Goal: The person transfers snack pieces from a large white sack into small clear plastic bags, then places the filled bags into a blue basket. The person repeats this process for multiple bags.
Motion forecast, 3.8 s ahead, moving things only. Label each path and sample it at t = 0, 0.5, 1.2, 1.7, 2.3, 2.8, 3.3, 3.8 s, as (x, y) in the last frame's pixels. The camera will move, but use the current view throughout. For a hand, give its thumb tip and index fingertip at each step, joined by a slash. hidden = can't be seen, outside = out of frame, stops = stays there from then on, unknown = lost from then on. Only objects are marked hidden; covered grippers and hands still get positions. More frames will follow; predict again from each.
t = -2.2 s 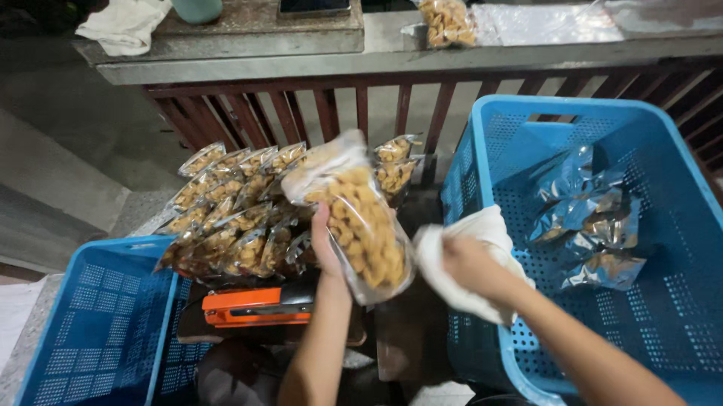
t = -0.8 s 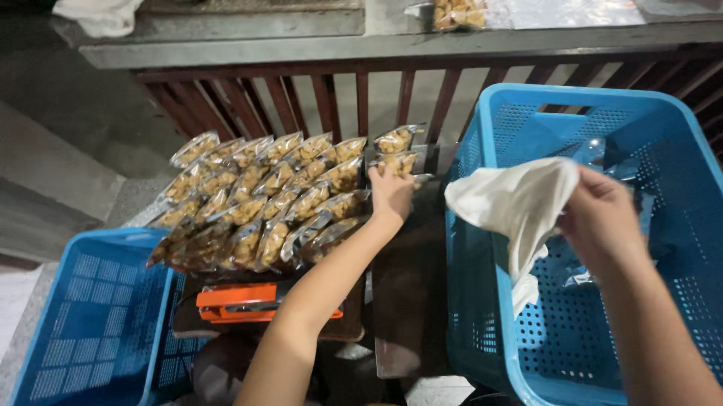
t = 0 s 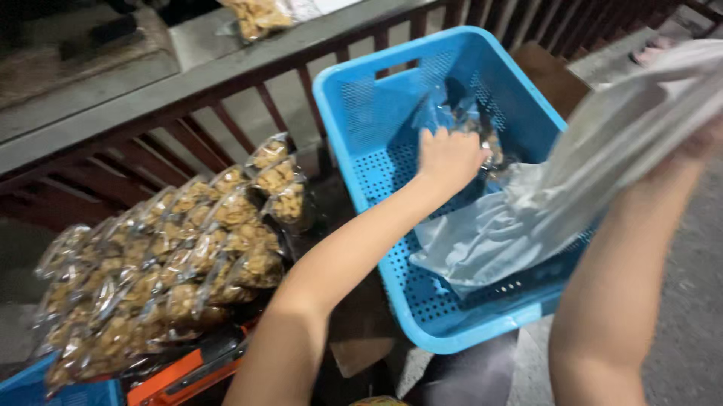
white cloth: (571, 180) (570, 159) (533, 152) (353, 260) (353, 265) (362, 263) (331, 271) (325, 274)
clear foil-backed snack pouch: (494, 171) (485, 180) (457, 160) (246, 343) (297, 403) (300, 393) (309, 405) (298, 401)
left hand: (486, 157)/(469, 151) (495, 171)/(480, 170) (446, 141)/(439, 142) (199, 255)/(207, 253) (257, 315)/(275, 319) (247, 322)/(259, 324) (279, 328)/(282, 310) (269, 311)/(291, 299)
right hand: (712, 48)/(679, 35) (711, 57)/(663, 33) (626, 52)/(595, 39) (325, 250)/(292, 216) (314, 315)/(314, 305) (333, 297)/(320, 289) (315, 332)/(294, 313) (292, 319)/(274, 316)

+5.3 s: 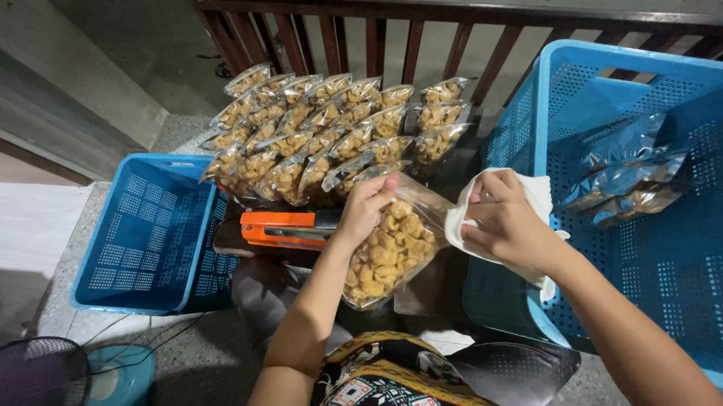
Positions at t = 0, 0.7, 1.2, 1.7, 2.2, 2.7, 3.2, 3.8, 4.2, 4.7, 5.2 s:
white cloth: (508, 217) (505, 220) (511, 220) (512, 219) (514, 208) (513, 202) (513, 202) (516, 204) (512, 204) (516, 200) (512, 207)
clear foil-backed snack pouch: (393, 242) (411, 271) (405, 260) (399, 239) (428, 241) (422, 240) (420, 241) (416, 237) (414, 239) (410, 231) (418, 228)
left hand: (391, 181)/(405, 190) (420, 224)/(443, 222) (414, 203)/(418, 216) (404, 184)/(408, 200) (442, 202)/(439, 202) (422, 192)/(428, 191) (421, 195)/(424, 196) (416, 186)/(418, 191) (415, 188)/(418, 194) (396, 175)/(399, 177) (389, 169)/(396, 168)
right hand: (466, 237)/(462, 221) (464, 229)/(474, 230) (463, 235)/(480, 241) (469, 223)/(483, 230) (457, 219)/(463, 207) (461, 223)/(463, 206) (461, 228)/(467, 213) (467, 229)/(471, 215) (459, 228)/(465, 211) (467, 223)/(476, 206) (470, 203)/(464, 181)

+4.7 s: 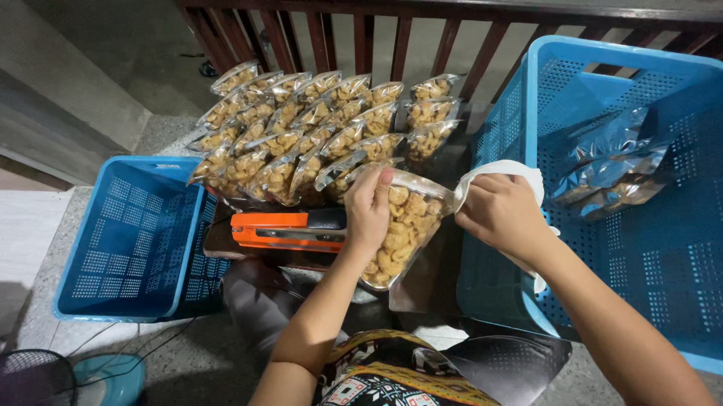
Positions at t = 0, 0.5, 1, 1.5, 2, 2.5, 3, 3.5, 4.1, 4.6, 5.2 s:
white cloth: (508, 194) (505, 201) (514, 192) (499, 205) (502, 202) (504, 201) (501, 203) (500, 198) (491, 199) (501, 205) (493, 199)
clear foil-backed snack pouch: (403, 229) (411, 225) (438, 208) (422, 186) (440, 229) (442, 228) (433, 209) (420, 176) (383, 135) (359, 140) (368, 144)
left hand: (388, 172)/(391, 175) (381, 166)/(387, 165) (400, 174)/(378, 159) (430, 198)/(419, 168) (413, 206)/(454, 187) (423, 201)/(447, 182) (415, 198)/(437, 180) (398, 177)/(429, 164) (353, 164)/(389, 156) (290, 151)/(330, 118) (339, 141)/(370, 123)
right hand: (460, 219)/(469, 201) (463, 198)/(456, 177) (483, 178)/(481, 179) (443, 214)/(440, 211) (448, 204)/(443, 186) (444, 197)/(436, 180) (437, 201)/(445, 193) (435, 209)/(441, 192) (425, 223)/(438, 207) (438, 212)/(443, 171) (432, 232)/(439, 224)

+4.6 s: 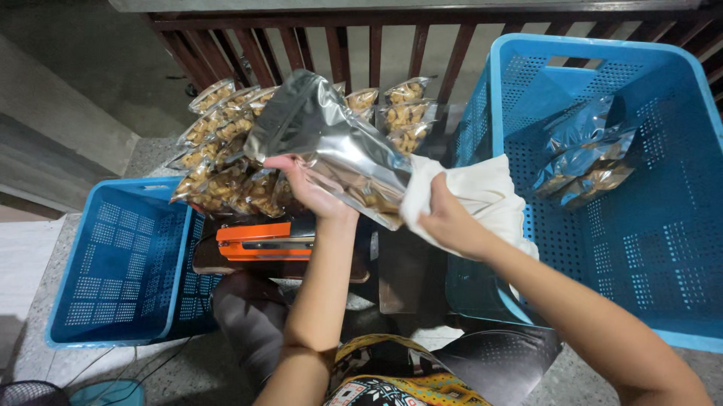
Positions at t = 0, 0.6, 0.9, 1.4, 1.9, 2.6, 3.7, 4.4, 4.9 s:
white cloth: (474, 203) (466, 198) (458, 202) (469, 198) (491, 189) (563, 150) (706, 240) (677, 174) (509, 200)
clear foil-backed snack pouch: (333, 149) (345, 153) (397, 153) (379, 164) (359, 160) (415, 171) stops
clear foil-backed snack pouch: (596, 184) (596, 184) (596, 184) (596, 184) (596, 184) hidden (644, 164) (637, 98) (404, 166)
left hand: (265, 163)/(304, 129) (315, 151)/(346, 132) (344, 179)/(400, 157) (361, 196)/(383, 161) (329, 152)/(338, 135) (399, 168)/(403, 153) (636, 176)/(624, 167) (622, 62)/(605, 61) (389, 95)/(382, 104)
right hand: (415, 213)/(418, 174) (409, 233)/(416, 225) (405, 233)/(401, 210) (410, 218)/(417, 208) (488, 171)/(476, 165) (618, 101)/(598, 105) outside outside (499, 193)/(480, 135)

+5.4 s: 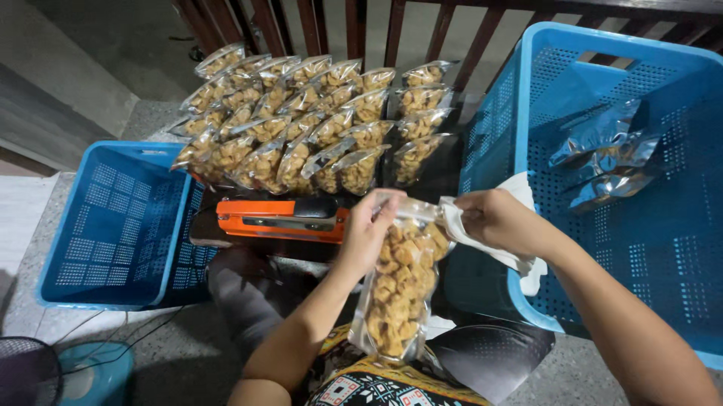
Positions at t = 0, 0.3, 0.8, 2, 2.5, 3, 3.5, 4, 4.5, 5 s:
white cloth: (503, 226) (501, 222) (483, 220) (497, 221) (493, 223) (490, 230) (491, 229) (487, 232) (490, 244) (490, 246)
clear foil-backed snack pouch: (401, 280) (398, 288) (399, 287) (402, 263) (396, 248) (401, 231) (391, 224) (387, 226) (409, 257) (406, 261)
left hand: (397, 198)/(403, 198) (400, 206)/(393, 222) (411, 221)/(408, 217) (425, 196)/(430, 196) (421, 180)/(422, 182) (418, 171)/(422, 171) (398, 164)/(407, 163) (390, 164)/(406, 170) (428, 198)/(442, 214) (436, 200)/(450, 218)
right hand: (464, 224)/(449, 212) (456, 227)/(456, 224) (466, 232)/(447, 215) (437, 217)/(430, 203) (446, 214)/(434, 200) (453, 214)/(440, 207) (455, 222)/(438, 210) (458, 229)/(442, 219) (471, 232)/(451, 215) (476, 228)/(455, 215)

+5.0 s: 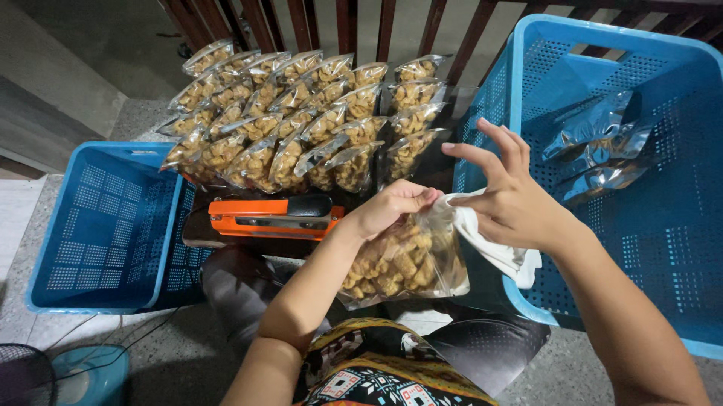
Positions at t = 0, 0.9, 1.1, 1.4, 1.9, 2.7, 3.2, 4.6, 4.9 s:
white cloth: (488, 239) (494, 240) (494, 239) (492, 236) (506, 195) (490, 220) (491, 233) (504, 225) (503, 222)
clear foil-backed snack pouch: (404, 255) (406, 242) (400, 233) (396, 221) (412, 208) (415, 226) (419, 234) (402, 214) (417, 205)
left hand: (434, 194)/(448, 211) (419, 182)/(431, 198) (404, 169)/(417, 186) (388, 157)/(405, 166) (396, 162)/(411, 160) (419, 184)/(424, 181) (421, 190)/(429, 183) (395, 161)/(397, 156) (406, 150)/(392, 126)
right hand: (474, 221)/(453, 209) (472, 220)/(452, 206) (477, 216)/(454, 205) (469, 207)/(463, 204) (490, 181)/(477, 166) (462, 204)/(472, 191) (448, 206)/(454, 189) (469, 189)/(468, 175) (474, 180)/(473, 171)

